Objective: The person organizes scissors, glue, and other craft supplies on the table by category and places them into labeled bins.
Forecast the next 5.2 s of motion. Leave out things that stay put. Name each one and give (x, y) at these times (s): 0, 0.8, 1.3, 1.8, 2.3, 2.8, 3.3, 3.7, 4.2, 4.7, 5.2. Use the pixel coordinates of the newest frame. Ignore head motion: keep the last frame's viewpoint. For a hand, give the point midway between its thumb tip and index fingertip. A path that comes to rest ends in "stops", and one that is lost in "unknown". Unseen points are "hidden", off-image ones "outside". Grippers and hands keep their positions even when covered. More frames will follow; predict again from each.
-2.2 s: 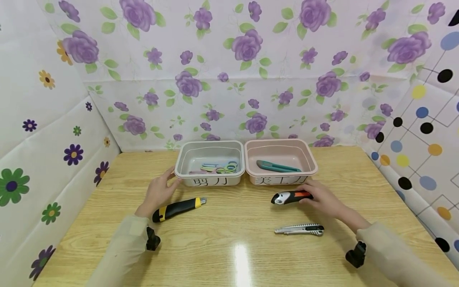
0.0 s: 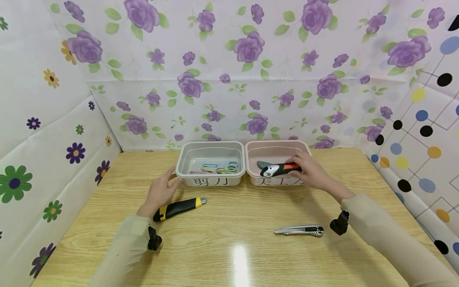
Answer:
black, orange and white utility knife: (280, 169) (278, 160) (277, 159) (276, 162) (275, 163) (275, 164) hidden hidden hidden hidden hidden
right hand: (282, 168) (279, 159) (278, 158) (276, 161) (275, 162) (277, 163) (275, 154) (274, 159) (279, 172) (292, 193) (296, 217)

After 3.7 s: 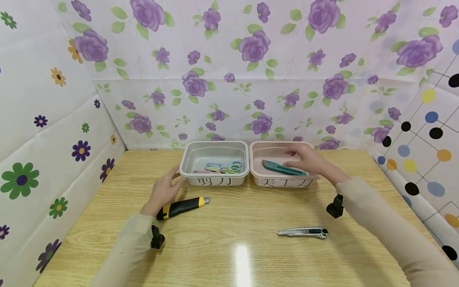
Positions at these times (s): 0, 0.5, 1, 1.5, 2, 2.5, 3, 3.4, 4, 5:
silver utility knife with black grip: (303, 232) (303, 232) (303, 232) (303, 232) (303, 231) (303, 231) (302, 228) (299, 222) (294, 207) (292, 187)
right hand: (279, 159) (283, 173) (296, 194) (300, 219) (305, 228) (305, 230) (303, 226) (301, 220) (296, 206) (294, 185)

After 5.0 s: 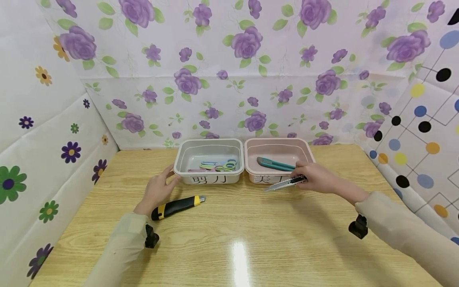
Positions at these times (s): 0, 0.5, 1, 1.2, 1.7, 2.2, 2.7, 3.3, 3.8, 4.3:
silver utility knife with black grip: (286, 183) (286, 168) (289, 157) (286, 157) (280, 160) (277, 162) (277, 163) (275, 170) stops
right hand: (288, 181) (290, 166) (292, 156) (289, 155) (283, 158) (280, 160) (281, 160) (276, 156) (261, 161) (241, 170)

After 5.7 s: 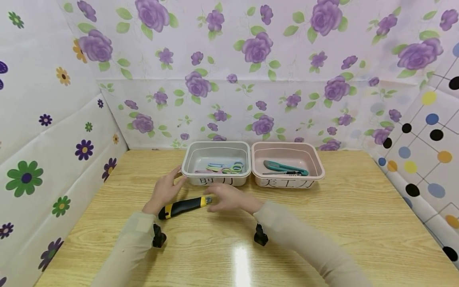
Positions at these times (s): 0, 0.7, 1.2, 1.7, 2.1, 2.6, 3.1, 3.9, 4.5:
black and yellow utility knife: (185, 206) (185, 207) (186, 207) (192, 208) (195, 209) (202, 210) (209, 208) (227, 194) (245, 176)
right hand: (204, 200) (194, 201) (193, 203) (198, 204) (202, 206) (209, 207) (216, 205) (232, 191) (250, 175)

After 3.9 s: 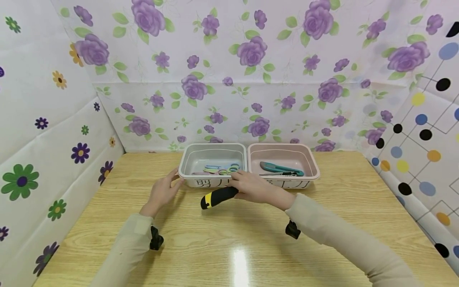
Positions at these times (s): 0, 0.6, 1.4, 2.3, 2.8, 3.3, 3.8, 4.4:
black and yellow utility knife: (224, 195) (241, 177) (263, 161) (280, 159) (279, 163) (279, 165) (280, 166) (280, 170)
right hand: (229, 192) (246, 176) (268, 161) (283, 159) (282, 163) (282, 165) (282, 165) (284, 161)

